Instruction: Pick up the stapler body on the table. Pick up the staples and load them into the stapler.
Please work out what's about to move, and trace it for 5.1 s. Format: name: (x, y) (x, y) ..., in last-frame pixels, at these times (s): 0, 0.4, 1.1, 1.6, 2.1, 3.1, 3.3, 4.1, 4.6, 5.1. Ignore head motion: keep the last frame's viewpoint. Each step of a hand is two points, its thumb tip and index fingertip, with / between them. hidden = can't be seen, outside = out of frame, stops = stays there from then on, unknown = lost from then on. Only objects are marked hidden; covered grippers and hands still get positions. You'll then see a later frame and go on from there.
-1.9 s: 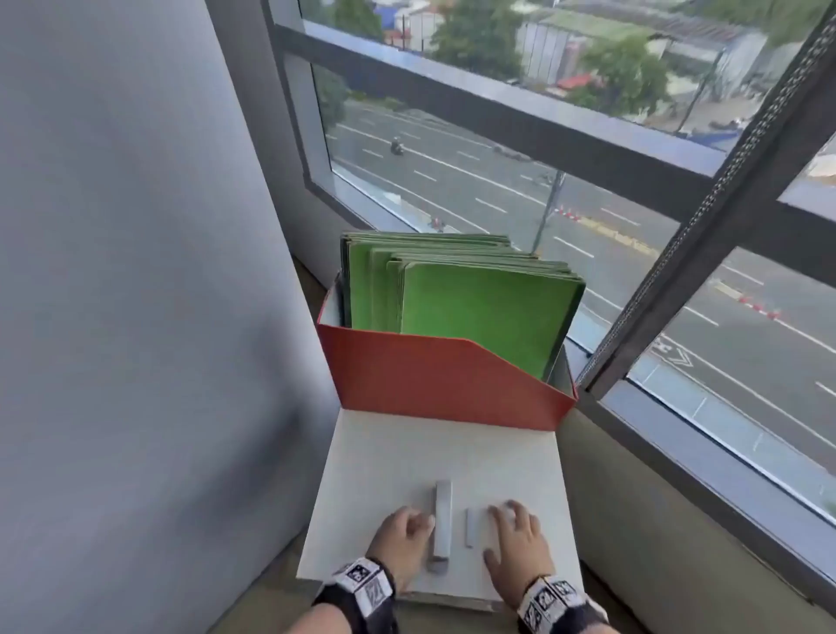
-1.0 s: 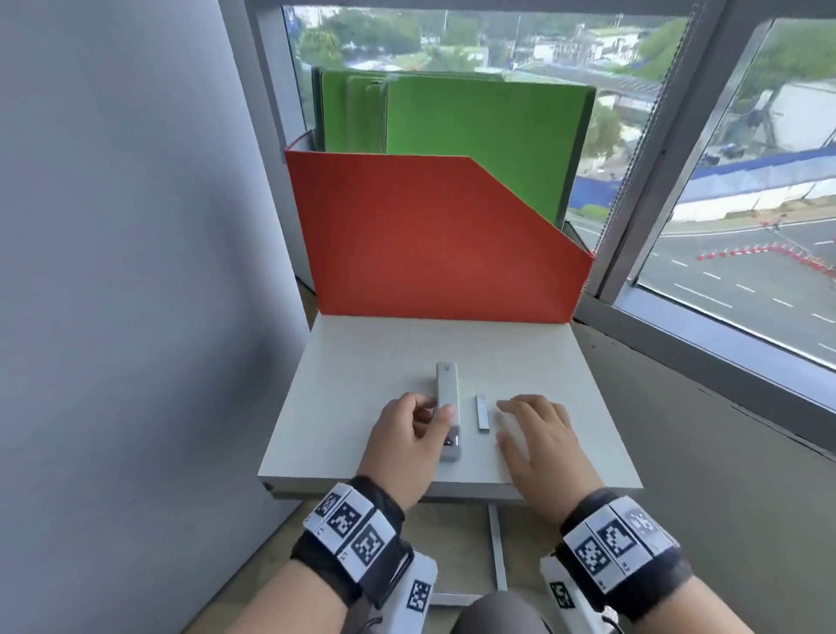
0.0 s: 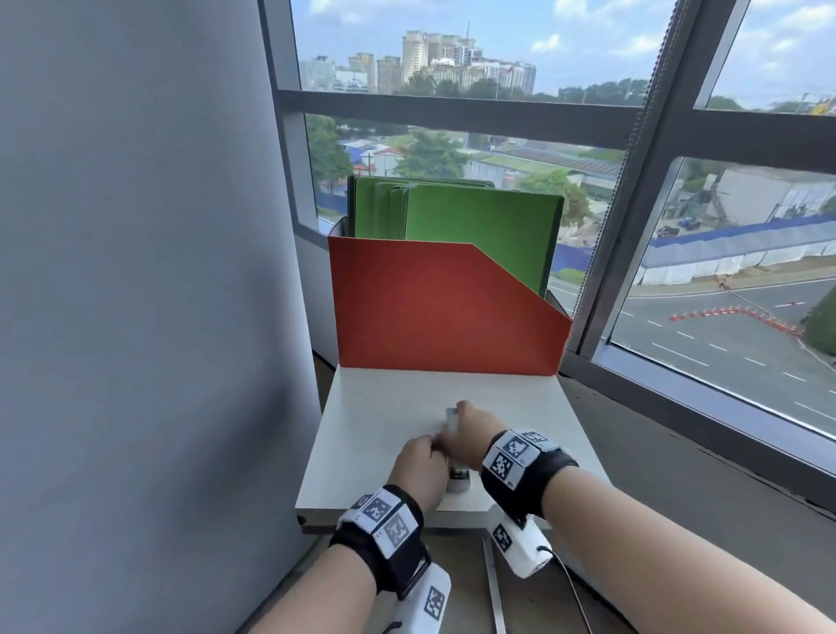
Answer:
light grey stapler: (456, 451) (446, 443) (474, 473) (473, 453) (450, 429) (446, 431) (451, 433) (451, 434) (450, 435) (442, 429)
strip of metal staples: (486, 452) (486, 452) (486, 452) (486, 452) (486, 452) (463, 418) (457, 422) (457, 427) (457, 435) hidden
left hand: (434, 452)/(455, 457) (431, 428)/(446, 439) (459, 461)/(482, 473) (463, 482)/(486, 483) (443, 439)/(468, 445) (444, 448)/(460, 443) (449, 449)/(467, 442) (450, 455)/(463, 444) (446, 451)/(466, 445) (433, 425)/(464, 433)
right hand: (439, 432)/(456, 419) (441, 431)/(444, 419) (484, 426)/(512, 441) (464, 377)/(488, 397) (478, 389)/(486, 401) (467, 409)/(469, 402) (458, 412)/(463, 405) (463, 404)/(464, 401) (462, 417)/(460, 415) (448, 446)/(446, 441)

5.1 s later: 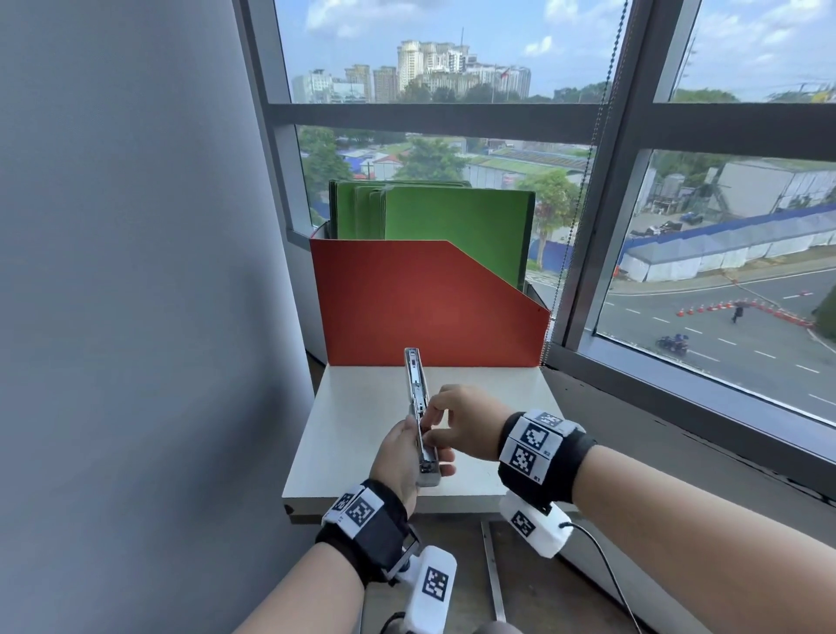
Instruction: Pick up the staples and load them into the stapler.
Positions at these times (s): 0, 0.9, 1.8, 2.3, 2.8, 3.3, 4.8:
light grey stapler: (422, 418) (453, 414) (436, 438) (438, 427) (449, 429) (434, 434) (442, 427)
left hand: (412, 414)/(441, 421) (451, 425)/(468, 441) (419, 402)/(454, 435) (446, 422)/(452, 447) (450, 422)/(462, 452) (415, 407)/(441, 439) (443, 467)/(459, 431)
right hand: (424, 433)/(423, 428) (451, 381)/(448, 355) (438, 386)/(435, 372) (438, 391)/(445, 374) (449, 375)/(452, 351) (434, 388)/(440, 365) (443, 383)/(440, 355)

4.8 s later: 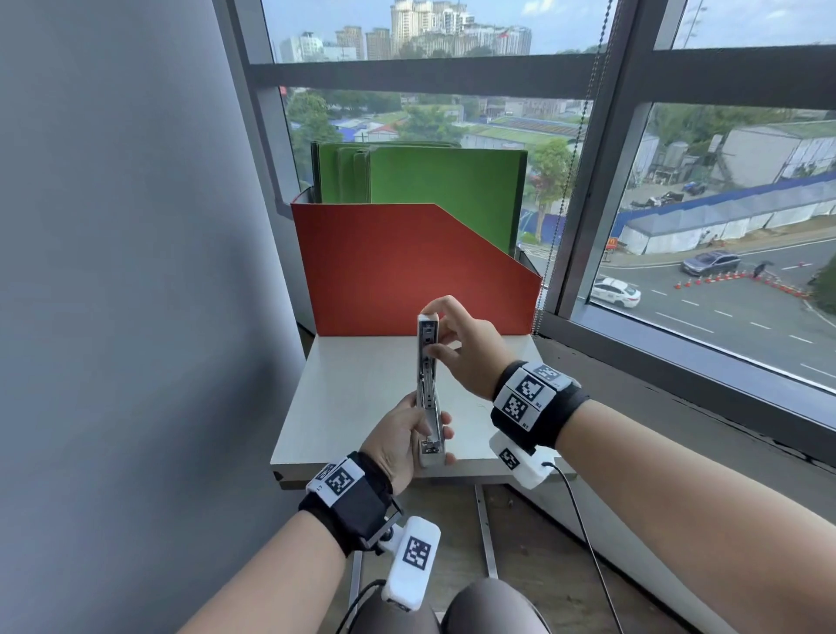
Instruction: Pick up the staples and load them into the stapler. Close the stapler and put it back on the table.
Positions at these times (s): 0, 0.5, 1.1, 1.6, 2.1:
light grey stapler: (428, 392) (404, 405) (411, 404) (408, 398) (360, 364)
left hand: (429, 431)/(447, 396) (389, 365)/(422, 377) (420, 388)/(430, 392) (416, 382)/(426, 392) (353, 363)/(354, 345)
right hand: (429, 348)/(426, 320) (411, 403)/(405, 377) (416, 391)/(426, 388) (411, 397)/(409, 393) (364, 361)/(364, 351)

